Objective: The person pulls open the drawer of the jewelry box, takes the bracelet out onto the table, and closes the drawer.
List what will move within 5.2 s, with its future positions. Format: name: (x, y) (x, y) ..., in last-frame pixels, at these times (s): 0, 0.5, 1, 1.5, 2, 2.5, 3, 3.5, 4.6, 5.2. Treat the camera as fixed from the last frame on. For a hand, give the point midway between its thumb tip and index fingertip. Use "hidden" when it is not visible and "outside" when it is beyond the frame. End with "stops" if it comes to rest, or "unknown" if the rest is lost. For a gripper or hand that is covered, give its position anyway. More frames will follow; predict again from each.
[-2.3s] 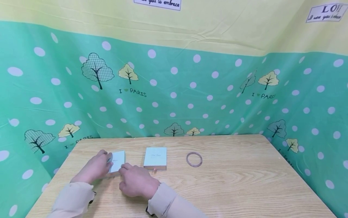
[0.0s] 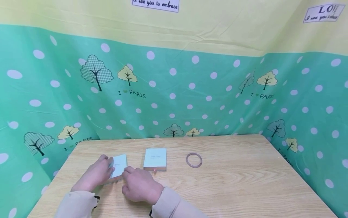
light blue jewelry box with sliding drawer: (117, 168) (117, 168) (118, 168) (119, 169) (119, 170) (119, 171) (120, 172) (121, 174) (123, 177) (123, 178)
left hand: (109, 165) (109, 165) (110, 166) (111, 166) (111, 167) (111, 168) (112, 170) (112, 171) (115, 176) (115, 178)
right hand: (120, 183) (120, 183) (122, 184) (122, 184) (123, 184) (124, 185) (125, 184) (126, 184) (130, 185) (129, 185)

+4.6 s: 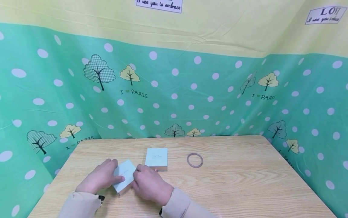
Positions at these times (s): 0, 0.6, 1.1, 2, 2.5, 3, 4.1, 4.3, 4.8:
light blue jewelry box with sliding drawer: (125, 176) (125, 177) (126, 178) (128, 179) (129, 180) (130, 181) (133, 182) stops
left hand: (117, 175) (117, 177) (118, 178) (120, 180) (121, 181) (123, 182) (126, 185) stops
right hand: (132, 184) (131, 184) (132, 184) (135, 184) (136, 185) (137, 185) (141, 185) stops

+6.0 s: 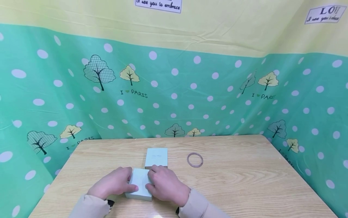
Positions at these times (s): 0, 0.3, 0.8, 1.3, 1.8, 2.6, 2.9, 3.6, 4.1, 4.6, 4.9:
light blue jewelry box with sliding drawer: (140, 183) (141, 184) (143, 184) (145, 184) (147, 184) (150, 183) (151, 184) (152, 184) stops
left hand: (131, 187) (132, 188) (135, 187) (137, 187) (140, 188) (143, 187) (144, 187) (145, 187) (144, 184) (148, 184) (149, 186)
right hand: (146, 183) (147, 183) (148, 183) (150, 183) (151, 183) (154, 183) (155, 183) (156, 183) (163, 175) (168, 182) (168, 183)

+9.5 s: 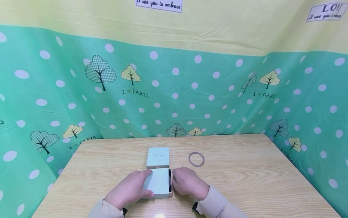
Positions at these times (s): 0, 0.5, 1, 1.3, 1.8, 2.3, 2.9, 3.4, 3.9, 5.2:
right hand: (174, 183) (174, 183) (176, 183) (176, 182) (178, 182) (179, 182) (181, 182) (182, 182) (183, 181) (187, 181)

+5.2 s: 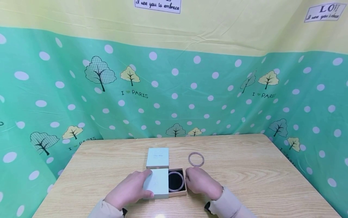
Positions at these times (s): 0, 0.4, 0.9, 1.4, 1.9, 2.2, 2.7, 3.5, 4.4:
right hand: (187, 181) (187, 181) (188, 181) (188, 181) (189, 181) (189, 180) (189, 180) (176, 174) (170, 182)

